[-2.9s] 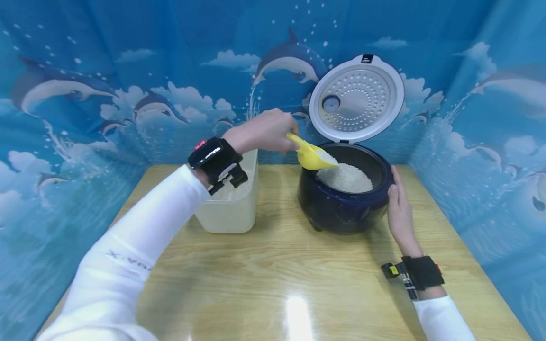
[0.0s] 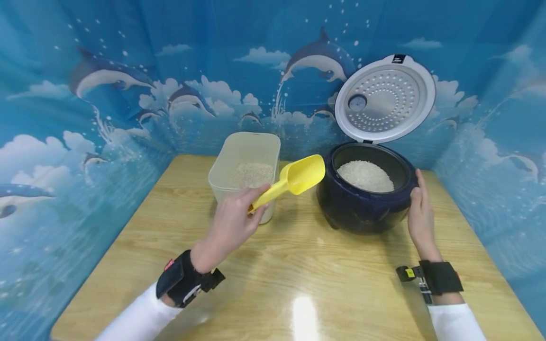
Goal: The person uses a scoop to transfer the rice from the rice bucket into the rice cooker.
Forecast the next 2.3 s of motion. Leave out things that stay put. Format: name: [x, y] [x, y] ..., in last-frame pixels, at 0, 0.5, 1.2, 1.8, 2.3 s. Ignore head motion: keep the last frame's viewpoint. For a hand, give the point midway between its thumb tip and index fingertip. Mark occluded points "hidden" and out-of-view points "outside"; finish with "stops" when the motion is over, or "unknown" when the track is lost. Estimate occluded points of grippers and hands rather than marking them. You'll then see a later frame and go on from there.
yellow plastic scoop: [293, 180] [286, 196] [291, 207] [299, 216] [301, 219]
left hand: [268, 196] [273, 209] [283, 226] [297, 261] [303, 266]

